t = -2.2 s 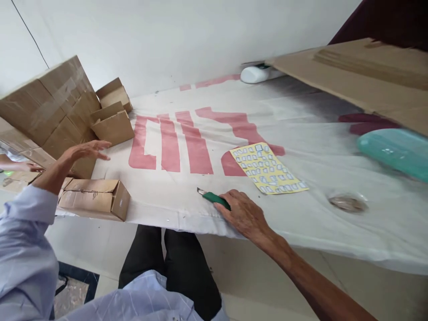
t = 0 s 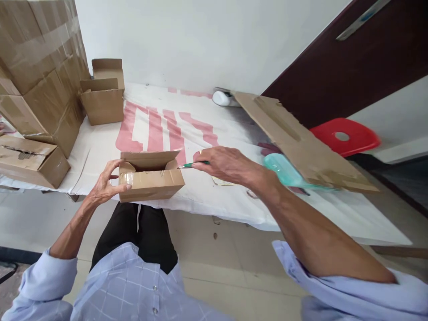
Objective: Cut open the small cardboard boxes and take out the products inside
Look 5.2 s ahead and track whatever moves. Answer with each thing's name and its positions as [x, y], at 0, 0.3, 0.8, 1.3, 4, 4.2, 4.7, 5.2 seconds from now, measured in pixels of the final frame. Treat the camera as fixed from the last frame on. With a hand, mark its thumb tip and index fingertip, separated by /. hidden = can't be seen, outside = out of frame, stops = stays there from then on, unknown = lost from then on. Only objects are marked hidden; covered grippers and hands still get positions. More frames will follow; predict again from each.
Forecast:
small cardboard box: [151, 177] [150, 174] [148, 174] [147, 178] [153, 169] [153, 169] [155, 178] [152, 180]
green utility knife: [198, 182] [198, 182] hidden hidden [204, 189] stops
left hand: [131, 185]/[128, 164] [133, 191]/[126, 153] [123, 168]/[123, 153] [124, 203]/[123, 157] [120, 155]/[110, 153] [126, 160]/[118, 155] [138, 197]/[132, 153] [136, 204]/[131, 158]

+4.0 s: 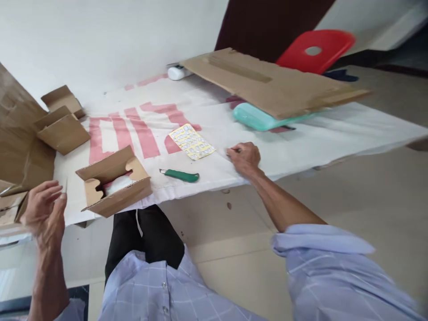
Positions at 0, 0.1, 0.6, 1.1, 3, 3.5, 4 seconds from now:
small cardboard box: [115, 183] [115, 183] [120, 191] [124, 192] [121, 190] [121, 190] [118, 193]
white and pink wipes pack: [118, 185] [118, 185] [118, 185] [122, 194] [99, 156] [77, 140] [71, 159]
left hand: [67, 191]/[62, 190] [78, 191]/[75, 187] [109, 216]/[94, 177] [109, 223]/[99, 180] [82, 150]/[98, 158] [68, 146]/[75, 140] [71, 162]/[62, 159]
right hand: [229, 151]/[229, 153] [228, 152]/[229, 154] [134, 167]/[134, 169] [131, 191]/[116, 188] [100, 136]/[103, 143] [83, 142]/[85, 122] [131, 180]/[132, 176]

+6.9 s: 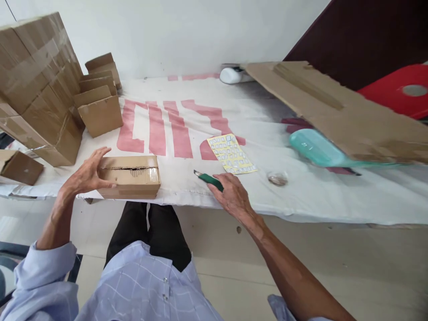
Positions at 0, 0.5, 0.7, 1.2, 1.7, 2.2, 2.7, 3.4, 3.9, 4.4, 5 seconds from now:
small cardboard box: [129, 177] [151, 183] [155, 184] [156, 184] [156, 188] [154, 182] [155, 181] [157, 180] [153, 177] [156, 183] [156, 181]
green utility knife: [209, 180] [202, 180] [203, 180] [192, 163] [137, 170] [185, 169] [196, 160] [204, 154] [208, 169] [212, 190] [212, 190]
left hand: [119, 185]/[115, 150] [130, 196]/[115, 171] [138, 194]/[120, 176] [136, 194]/[126, 174] [137, 196]/[128, 173] [134, 193]/[126, 172] [136, 193]/[127, 171] [139, 197]/[129, 161] [133, 188]/[127, 157] [144, 196]/[128, 157] [138, 210]/[128, 161]
right hand: [209, 183]/[207, 179] [208, 176]/[204, 175] [203, 183]/[206, 180] [191, 165]/[191, 170] [140, 171]/[147, 170] [189, 169]/[194, 170] [189, 164]/[185, 165] [198, 159]/[195, 160] [169, 180]/[165, 168] [170, 205]/[171, 210] [162, 176]/[161, 181]

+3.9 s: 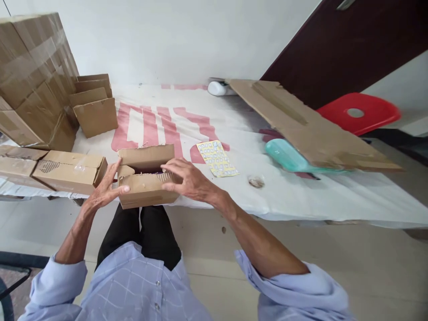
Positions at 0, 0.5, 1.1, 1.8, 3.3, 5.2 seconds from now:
small cardboard box: [148, 178] [150, 184] [151, 182] [150, 189] [152, 182] hidden
green utility knife: [199, 170] [203, 189] [203, 189] [203, 189] [203, 189] [193, 178]
purple tissue pack: hidden [150, 184] [145, 184] [159, 156] [136, 121] hidden
left hand: [129, 187]/[123, 158] [139, 196]/[124, 157] [133, 209]/[124, 161] [140, 177]/[127, 131] [128, 132]/[132, 106] unknown
right hand: [163, 180]/[160, 169] [165, 204]/[165, 209] [156, 178]/[155, 182] [160, 145]/[164, 147] [144, 129]/[144, 105] [186, 181]/[185, 177]

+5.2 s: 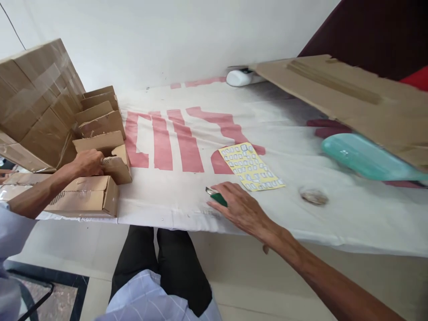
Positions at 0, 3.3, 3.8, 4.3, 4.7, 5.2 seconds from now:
small cardboard box: [84, 196] [94, 206] [141, 205] [144, 209] [138, 200] [144, 193]
green utility knife: [217, 197] hidden [225, 209] [219, 211] [212, 205] [219, 197]

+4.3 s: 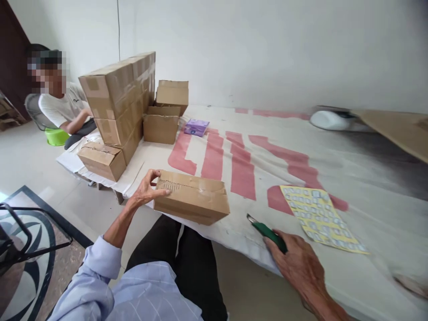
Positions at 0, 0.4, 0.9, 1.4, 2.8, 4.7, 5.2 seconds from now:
small cardboard box: [191, 198] [188, 189] [197, 186] [199, 191] [203, 190] stops
green utility knife: [267, 234] [260, 221] [266, 218] [260, 218] [259, 184] hidden [278, 229]
left hand: [169, 193]/[158, 178] [171, 185]/[159, 176] [179, 188]/[172, 169] [180, 193]/[173, 173] [184, 195]/[180, 173] unknown
right hand: [264, 237]/[266, 232] [264, 231]/[261, 224] [267, 228]/[266, 219] [262, 224]/[261, 218] [251, 185]/[265, 186] [241, 203]/[244, 205] [256, 196]/[249, 204]

